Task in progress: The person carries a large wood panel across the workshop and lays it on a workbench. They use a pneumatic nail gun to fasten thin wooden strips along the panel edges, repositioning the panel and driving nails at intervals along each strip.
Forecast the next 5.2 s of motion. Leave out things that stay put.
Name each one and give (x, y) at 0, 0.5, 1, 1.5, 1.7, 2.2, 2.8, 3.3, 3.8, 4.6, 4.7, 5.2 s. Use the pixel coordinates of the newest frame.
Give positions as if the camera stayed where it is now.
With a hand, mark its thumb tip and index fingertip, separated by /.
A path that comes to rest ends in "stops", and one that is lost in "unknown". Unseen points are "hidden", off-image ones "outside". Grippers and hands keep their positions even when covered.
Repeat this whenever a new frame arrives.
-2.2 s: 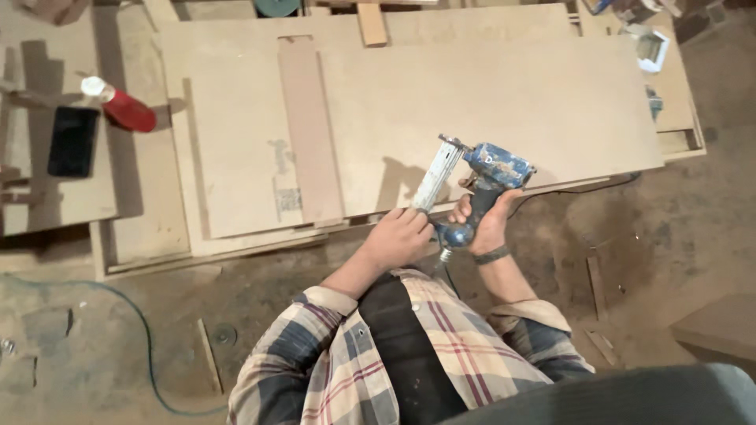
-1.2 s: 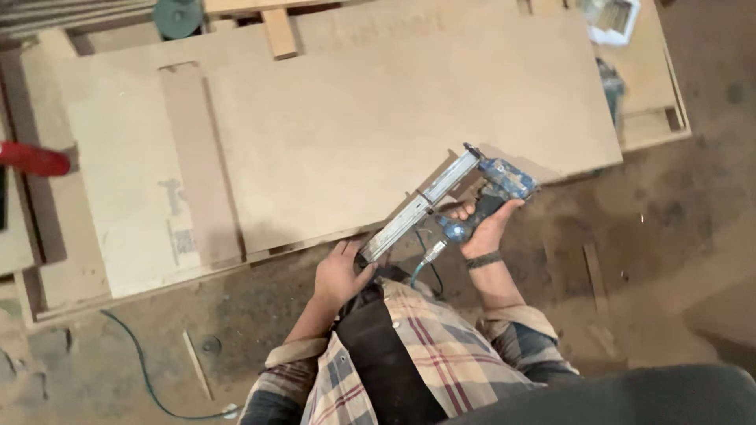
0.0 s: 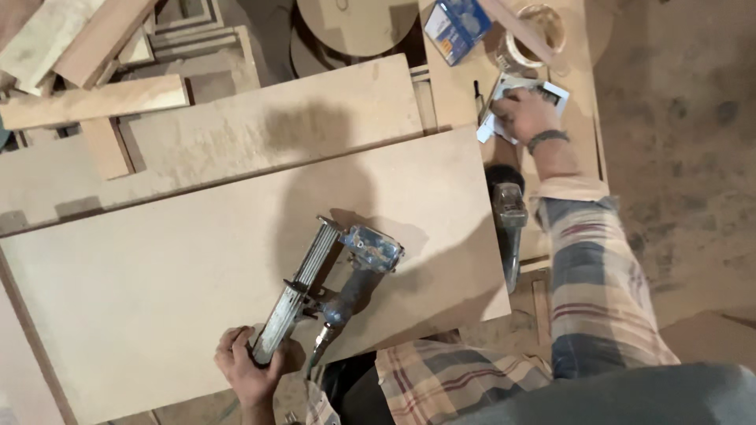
blue pneumatic nail gun: (343, 272) (344, 274) (341, 258) (353, 251) (354, 245) (354, 247) (352, 247) (359, 250) (310, 269) (181, 302) (175, 308) outside
silver strip of nails: hidden (496, 106) (481, 173) (332, 247) (332, 241) (336, 243) (332, 243) (335, 239) hidden hidden hidden hidden
left hand: (277, 346)/(250, 331) (276, 345)/(248, 333) (281, 340)/(260, 331) (336, 365)/(314, 346) (335, 367)/(319, 353) (331, 373)/(321, 362) (329, 374)/(320, 360) (326, 356)/(329, 348) (287, 363)/(304, 361) (196, 374)/(223, 366) (166, 373)/(199, 364) (36, 411)/(92, 370)
right hand: (504, 121)/(497, 109) (515, 117)/(510, 112) (506, 178)/(517, 163) (343, 283)/(334, 283) (338, 283)/(330, 282) (339, 282)/(332, 281) (333, 285)/(325, 284) (373, 256)/(388, 241) (311, 306)/(314, 293) (185, 351)/(176, 334) (168, 366)/(160, 348) outside

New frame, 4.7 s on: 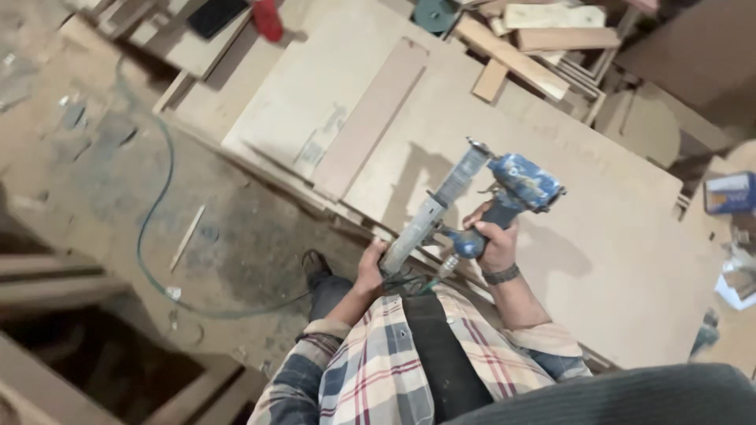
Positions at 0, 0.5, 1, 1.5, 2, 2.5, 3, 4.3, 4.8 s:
blue pneumatic nail gun: (490, 201) (486, 229) (442, 278) (396, 241) (373, 222) (376, 223) (389, 224) (418, 153) (436, 113)
pinkish wooden strip: (371, 119) (371, 119) (363, 151) (368, 141) (368, 143) (370, 145) (376, 140) (391, 129) (385, 135)
left hand: (378, 234)/(400, 249) (386, 176)/(418, 187) (321, 221)/(346, 169) (321, 216)/(348, 164) (324, 217)/(349, 164) (325, 217)/(351, 164) (334, 215)/(353, 164) (395, 122)/(395, 90) (394, 120)/(392, 90)
right hand: (481, 226)/(481, 212) (434, 250)/(450, 234) (431, 284)/(444, 288) (400, 244)/(399, 271) (372, 225)/(379, 247) (372, 225)/(380, 244) (386, 229)/(393, 246) (417, 150)/(420, 177) (440, 103)/(437, 131)

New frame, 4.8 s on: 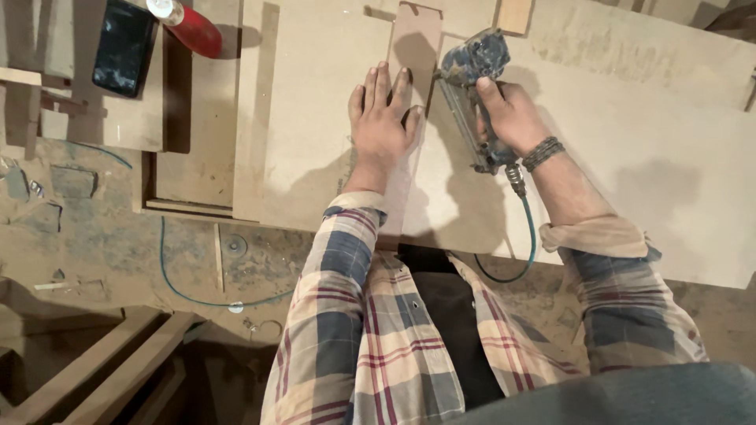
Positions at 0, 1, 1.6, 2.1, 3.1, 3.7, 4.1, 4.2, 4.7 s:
blue pneumatic nail gun: (475, 90) (643, 257) (689, 241) (688, 240) (697, 242) (696, 242) (615, 257) (594, 259) (571, 264)
pinkish wooden strip: (408, 124) (389, 134) (525, 183) (531, 165) (540, 180) (545, 159) (536, 161) (537, 169) (537, 179)
left hand: (418, 108)/(403, 69) (394, 197)/(372, 151) (518, 238)/(508, 201) (526, 216)/(517, 178) (505, 263)/(516, 205) (529, 221)/(523, 176) (534, 174)/(532, 141) (535, 176)/(532, 144) (540, 179)/(536, 149)
right hand: (480, 80)/(478, 110) (635, 263)/(645, 270) (710, 237)/(682, 247) (700, 236)/(678, 248) (714, 235)/(690, 245) (703, 239)/(682, 247) (618, 265)/(619, 283) (599, 272)/(601, 283) (581, 279)/(584, 276)

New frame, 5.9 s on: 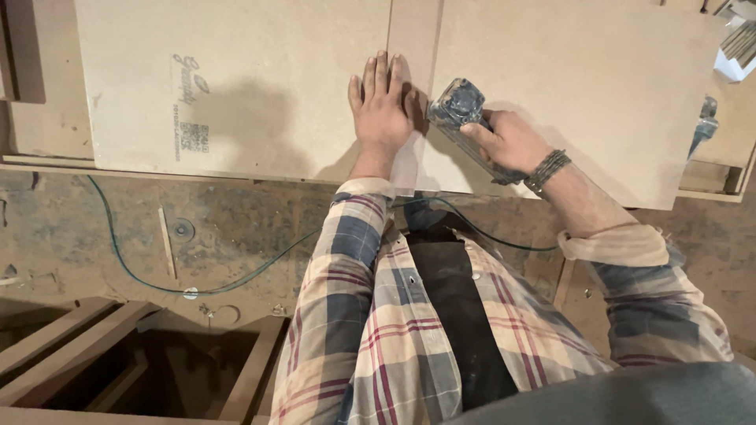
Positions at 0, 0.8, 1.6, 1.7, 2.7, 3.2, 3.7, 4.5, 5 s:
blue pneumatic nail gun: (463, 120) (471, 69) (480, 14) (480, 8) (647, 165) (668, 222) (682, 182) (672, 191) (672, 193)
pinkish wooden strip: (411, 80) (415, 68) (414, 69) (414, 68) (390, 67) (414, 70) (570, 81) (529, 108) (522, 116)
left hand: (410, 95)/(395, 57) (417, 47)/(393, 5) (416, 46)/(393, 3) (417, 45)/(393, 2) (404, 90)/(380, 69) (420, 173)/(398, 127) (545, 180)/(541, 140) (526, 166)/(518, 132) (523, 165)/(513, 130)
right hand: (464, 127)/(478, 141) (471, 73)/(483, 93) (481, 3)/(484, 37) outside/(484, 29) (649, 162)/(636, 180) (680, 217)/(649, 246) (695, 177)/(665, 194) (687, 188)/(662, 199) (685, 189)/(661, 202)

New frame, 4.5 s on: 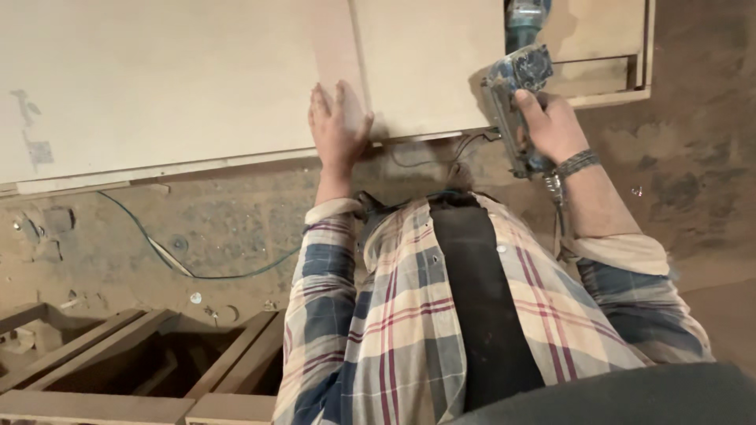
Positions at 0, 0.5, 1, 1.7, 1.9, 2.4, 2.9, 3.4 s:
blue pneumatic nail gun: (517, 100) (521, 103) (526, 104) (524, 105) (527, 107) (531, 107) (538, 109) (556, 116)
pinkish wooden strip: (339, 53) (339, 64) (340, 65) (340, 60) (339, 58) (338, 64) (354, 65) (376, 73)
left hand: (369, 116)/(339, 81) (368, 115)/(335, 81) (369, 114)/(339, 80) (370, 113)/(340, 83) (369, 116)/(336, 86) (368, 153)/(330, 88) (373, 152)/(353, 94) (400, 152)/(401, 108)
right hand: (520, 91)/(521, 113) (521, 93)/(524, 117) (528, 94)/(529, 119) (526, 95)/(527, 113) (529, 95)/(529, 119) (533, 99)/(532, 125) (537, 105)/(541, 137) (555, 114)/(559, 144)

